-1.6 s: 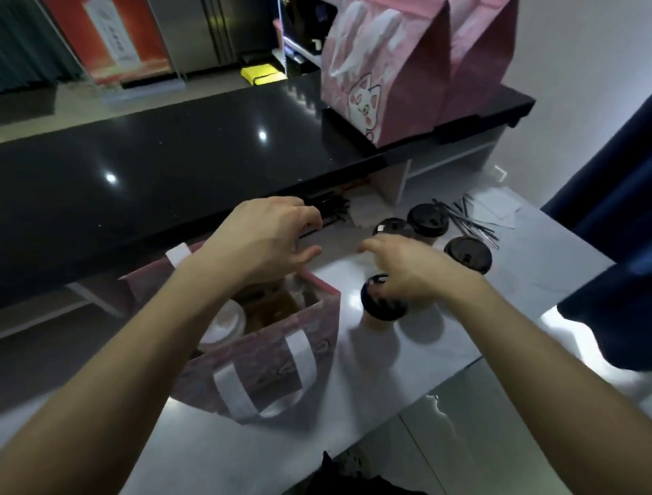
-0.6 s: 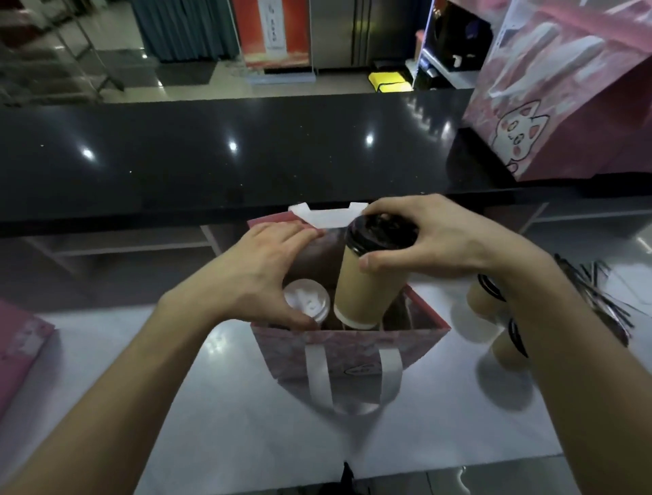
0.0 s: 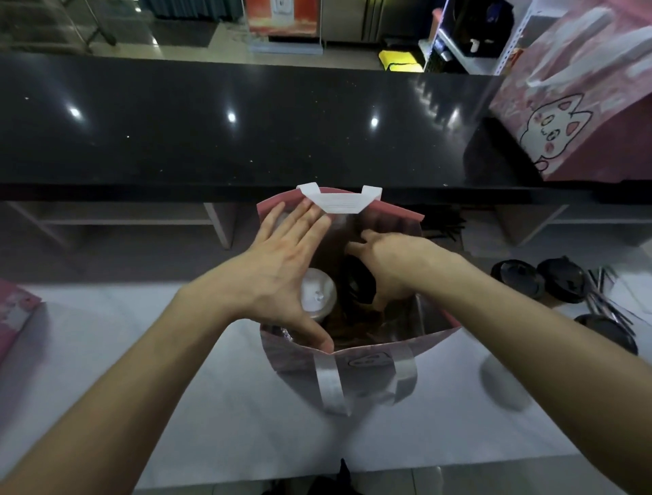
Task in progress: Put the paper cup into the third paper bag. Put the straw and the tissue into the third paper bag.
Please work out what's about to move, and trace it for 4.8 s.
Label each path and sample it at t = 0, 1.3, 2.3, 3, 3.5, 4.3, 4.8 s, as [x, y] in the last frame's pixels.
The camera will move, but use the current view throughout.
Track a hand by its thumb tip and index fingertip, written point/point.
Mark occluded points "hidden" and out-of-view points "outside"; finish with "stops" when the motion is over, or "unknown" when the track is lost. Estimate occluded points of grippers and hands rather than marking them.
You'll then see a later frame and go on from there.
pink paper bag with cat print: [351, 306] [329, 309] stops
brown paper cup with black lid: [359, 283] [379, 301] hidden hidden hidden hidden hidden
pair of wrapped black straws: hidden hidden [623, 289] [647, 276] outside outside outside
left hand: [338, 341]/[336, 210] [417, 287]/[414, 257] [615, 283]/[604, 274] [615, 265]/[611, 271] [645, 281]/[636, 283] outside/[634, 281] [644, 274]/[641, 274]
right hand: [372, 305]/[343, 247] [481, 239]/[457, 236] [620, 303]/[608, 303] [610, 310]/[610, 315] outside outside outside

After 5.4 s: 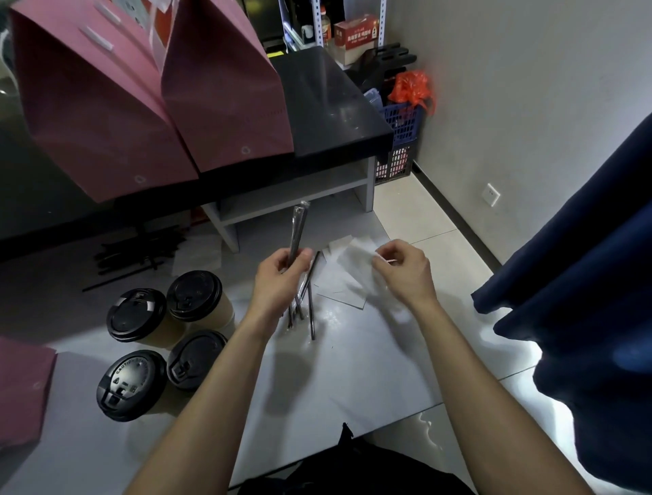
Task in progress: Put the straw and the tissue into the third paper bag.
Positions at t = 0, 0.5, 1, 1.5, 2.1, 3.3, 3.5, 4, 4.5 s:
pair of wrapped black straws: [295, 243] [283, 241] [271, 247] [266, 245] [265, 243] [251, 245] [244, 243] [107, 224] outside
white folded tissue: [359, 265] [326, 263] [299, 273] [295, 269] [294, 268] [283, 273] [276, 277] [172, 266] outside
white folded tissue: [341, 286] [341, 286] [341, 286] [343, 278] [342, 284] [342, 283] [331, 266] [180, 269] outside
left hand: [305, 251]/[308, 260] [307, 246]/[303, 253] [291, 267]/[285, 263] [287, 263]/[281, 258] [287, 262]/[282, 259] [273, 267]/[265, 266] [268, 270]/[263, 265] [146, 242]/[146, 238] outside
right hand: [377, 260]/[378, 259] [331, 262]/[341, 256] [360, 267]/[359, 258] [357, 268]/[364, 254] [355, 280]/[357, 271] [338, 276]/[345, 275] [332, 254]/[341, 241] [172, 253]/[173, 242] outside

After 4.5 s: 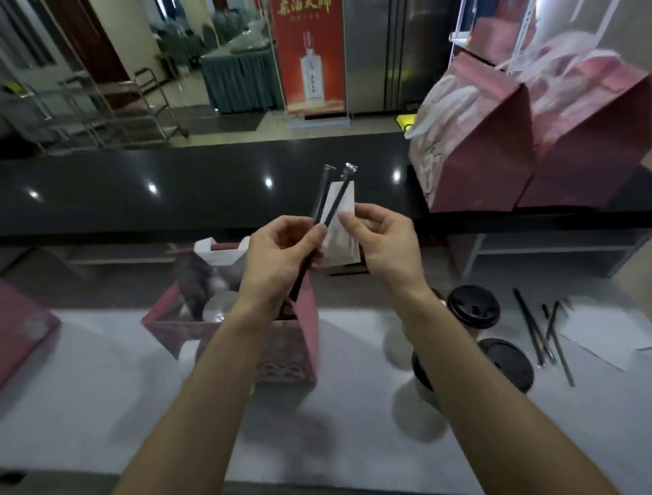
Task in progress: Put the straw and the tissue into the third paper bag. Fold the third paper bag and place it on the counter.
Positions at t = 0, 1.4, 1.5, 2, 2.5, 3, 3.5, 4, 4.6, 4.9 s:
pink paper bag with cat print: [239, 322] [239, 322] [239, 322] [241, 320] [240, 312] [240, 335] [239, 331] [239, 336] [228, 336] [226, 338]
left hand: [324, 227]/[317, 228] [174, 327]/[183, 279] [155, 331]/[166, 276] [179, 326]/[194, 285] [184, 317]/[195, 286] [193, 303]/[177, 274] [196, 297]/[190, 285] [207, 293]/[198, 292] [188, 273]/[201, 280] [230, 314]/[229, 294]
right hand: [342, 216]/[340, 211] [224, 324]/[228, 319] [225, 299]/[234, 295] [289, 330]/[294, 298] [271, 317]/[300, 233] [287, 307]/[285, 289] [300, 305]/[290, 295] [293, 297]/[292, 296] [274, 261]/[284, 277] [235, 317]/[249, 300]

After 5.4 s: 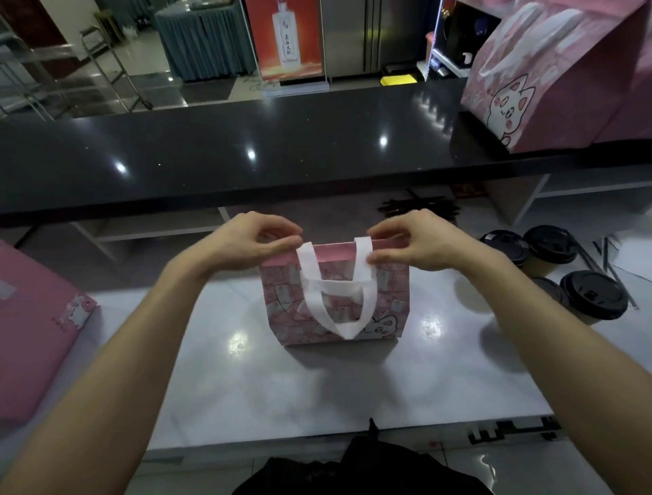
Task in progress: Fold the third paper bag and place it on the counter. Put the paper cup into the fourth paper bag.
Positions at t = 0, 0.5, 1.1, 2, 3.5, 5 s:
pink paper bag with cat print: [336, 292] [337, 292] [336, 291] [329, 290] [444, 100] hidden
left hand: [304, 246]/[303, 235] [274, 257]/[289, 246] [252, 248]/[253, 231] [334, 386]/[287, 295] [477, 145]/[428, 75] outside
right hand: [364, 257]/[366, 238] [385, 251]/[385, 249] [353, 290]/[387, 290] [348, 377]/[367, 282] [481, 229]/[476, 200] [36, 324]/[48, 278]

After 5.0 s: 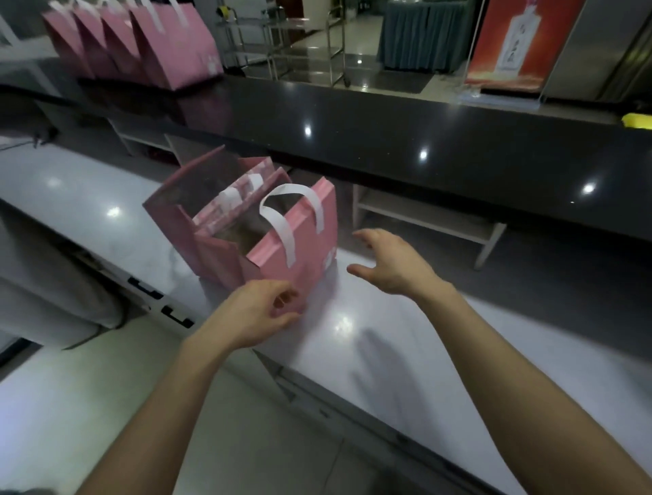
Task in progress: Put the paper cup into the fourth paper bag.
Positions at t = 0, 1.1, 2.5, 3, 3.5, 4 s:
pink paper bag with white handles: [280, 240] [407, 307] outside outside outside outside
left hand: [299, 316]/[295, 297] [301, 319]/[304, 304] outside outside outside outside
right hand: [345, 269]/[355, 232] [524, 344]/[514, 319] outside outside outside outside

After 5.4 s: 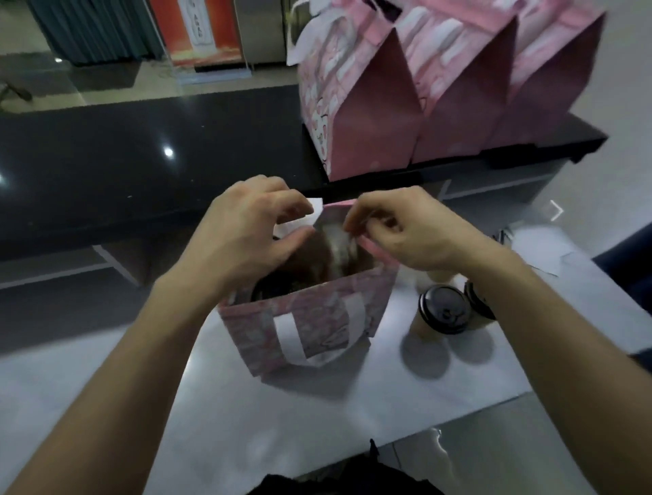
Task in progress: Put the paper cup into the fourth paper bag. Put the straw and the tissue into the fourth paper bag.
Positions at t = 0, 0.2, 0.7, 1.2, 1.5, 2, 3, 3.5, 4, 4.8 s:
brown paper cup with black lid: [440, 313] [440, 313] [439, 280] [350, 211] [326, 245] [326, 266] [326, 292] hidden hidden hidden
wrapped black straw: [489, 251] [489, 251] [489, 251] [489, 251] [489, 251] [489, 251] [489, 251] [489, 251] [489, 251] [500, 235]
left hand: [314, 227]/[311, 211] [378, 226]/[378, 203] [379, 232]/[378, 214] [296, 294]/[285, 234] [306, 311]/[279, 212] [311, 321]/[281, 198] [311, 318]/[275, 190] [370, 226]/[364, 179] [485, 248]/[469, 214] [535, 223]/[521, 233]
right hand: [370, 219]/[345, 227] [438, 257]/[428, 232] [428, 299]/[432, 254] [334, 200]/[334, 161] [325, 268]/[303, 213] [340, 279]/[303, 232] [340, 290]/[313, 257] [415, 233]/[415, 187] [520, 275]/[518, 263] [538, 256]/[542, 262]

